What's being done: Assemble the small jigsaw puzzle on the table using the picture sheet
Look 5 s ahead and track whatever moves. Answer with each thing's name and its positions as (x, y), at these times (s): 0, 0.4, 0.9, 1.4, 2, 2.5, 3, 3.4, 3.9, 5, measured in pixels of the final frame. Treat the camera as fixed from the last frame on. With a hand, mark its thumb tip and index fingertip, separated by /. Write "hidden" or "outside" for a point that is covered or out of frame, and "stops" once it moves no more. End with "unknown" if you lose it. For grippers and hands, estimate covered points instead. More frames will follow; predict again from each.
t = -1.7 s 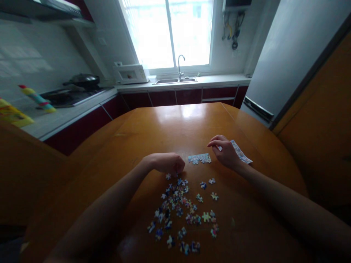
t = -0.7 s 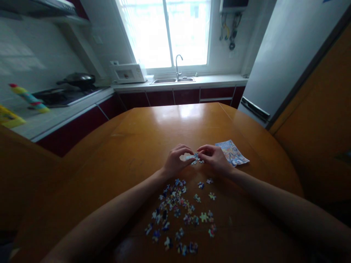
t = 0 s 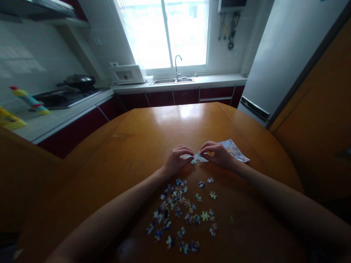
pale blue jigsaw piece: (167, 178) (167, 178) (167, 178) (167, 178) (167, 178) (167, 178) (167, 178) (167, 178) (167, 178) (180, 166)
left hand: (195, 159)/(194, 157) (194, 164)/(196, 165) (194, 163)/(196, 166) (192, 161)/(196, 161) (183, 151)/(188, 151) (181, 151)/(185, 152) (182, 151)/(186, 152) (183, 151)/(186, 152) (181, 152)/(186, 153) (177, 167)/(181, 167)
right hand: (201, 156)/(200, 157) (200, 161)/(199, 165) (201, 162)/(199, 166) (208, 153)/(201, 158) (207, 155)/(199, 158) (202, 159)/(194, 162) (201, 162)/(193, 164) (205, 156)/(196, 157) (205, 154)/(198, 156) (205, 153)/(201, 156)

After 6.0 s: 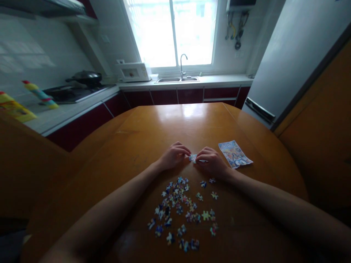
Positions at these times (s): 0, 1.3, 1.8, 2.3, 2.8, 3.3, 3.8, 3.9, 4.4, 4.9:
left hand: (187, 155)/(191, 158) (190, 159)/(192, 164) (190, 159)/(193, 163) (190, 159)/(193, 163) (185, 160)/(194, 165) (189, 159)/(195, 159) (191, 163)/(194, 161) (191, 162)/(194, 160) (190, 159)/(193, 158) (187, 156)/(192, 158)
right hand: (197, 162)/(196, 165) (197, 163)/(191, 166) (197, 163)/(192, 166) (198, 162)/(193, 165) (213, 149)/(205, 150) (212, 151)/(208, 151) (212, 158)/(209, 159) (211, 157)/(208, 159) (210, 156)/(207, 158) (214, 154)/(207, 157)

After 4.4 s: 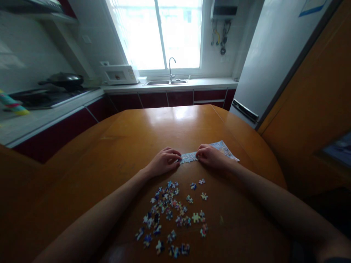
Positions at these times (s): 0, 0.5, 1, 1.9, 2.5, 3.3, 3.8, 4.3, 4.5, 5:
right hand: (200, 158)/(197, 160) (204, 156)/(197, 159) (203, 157)/(196, 161) (199, 159)/(191, 163) (199, 154)/(194, 156) (200, 153)/(195, 155) (191, 166)/(186, 168) (181, 186)/(172, 185) (184, 179)/(177, 182) (189, 177)/(179, 181)

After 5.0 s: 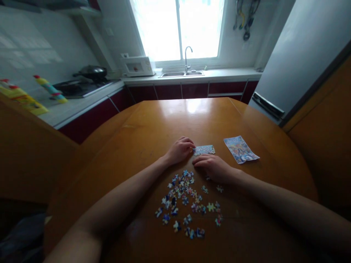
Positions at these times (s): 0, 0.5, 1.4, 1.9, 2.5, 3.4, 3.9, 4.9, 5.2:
multicolored jigsaw piece: (187, 219) (187, 219) (187, 219) (187, 219) (202, 183) (215, 151) stops
right hand: (204, 168)/(193, 171) (202, 166)/(193, 171) (199, 169)/(193, 172) (190, 209)/(191, 207) (189, 220)/(194, 221) (217, 152)/(214, 153) (216, 154)/(214, 155) (217, 154)/(215, 157) (219, 152)/(216, 154)

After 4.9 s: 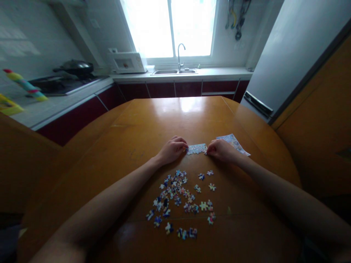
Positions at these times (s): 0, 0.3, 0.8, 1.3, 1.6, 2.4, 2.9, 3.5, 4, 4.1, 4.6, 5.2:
dark blue patterned jigsaw piece: (178, 202) (178, 202) (178, 202) (178, 202) (178, 202) (178, 202) (178, 202) (178, 202) (178, 202) (178, 202) (177, 205) (196, 156)
left hand: (185, 148)/(188, 150) (185, 148)/(188, 150) (185, 147)/(189, 150) (186, 147)/(189, 150) (186, 147)/(189, 150) (194, 158)/(201, 152) (196, 161)/(203, 153) (198, 160)/(204, 152) (198, 160)/(204, 152) (198, 160)/(204, 152) (198, 159)/(204, 152) (196, 159)/(201, 154)
right hand: (210, 153)/(207, 156) (211, 151)/(209, 153) (213, 152)/(207, 154) (213, 153)/(205, 156) (214, 152)/(207, 154) (207, 153)/(204, 150) (206, 152)/(204, 150) (204, 152)/(200, 149) (179, 205)/(183, 203) (180, 203)/(182, 202) (182, 204)/(181, 204) (199, 157)/(197, 159)

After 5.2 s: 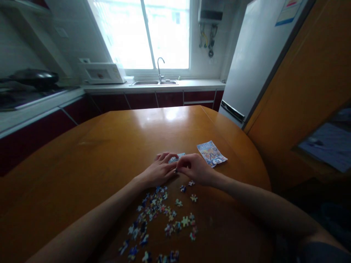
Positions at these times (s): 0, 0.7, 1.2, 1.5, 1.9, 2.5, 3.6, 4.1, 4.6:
dark blue patterned jigsaw piece: (176, 169) (186, 164) stops
right hand: (179, 170)/(177, 172) (189, 163)/(187, 165) (188, 164)/(187, 165) (188, 164)/(187, 166) (187, 165)/(188, 166) (188, 162)/(189, 163) (191, 165)/(189, 166) stops

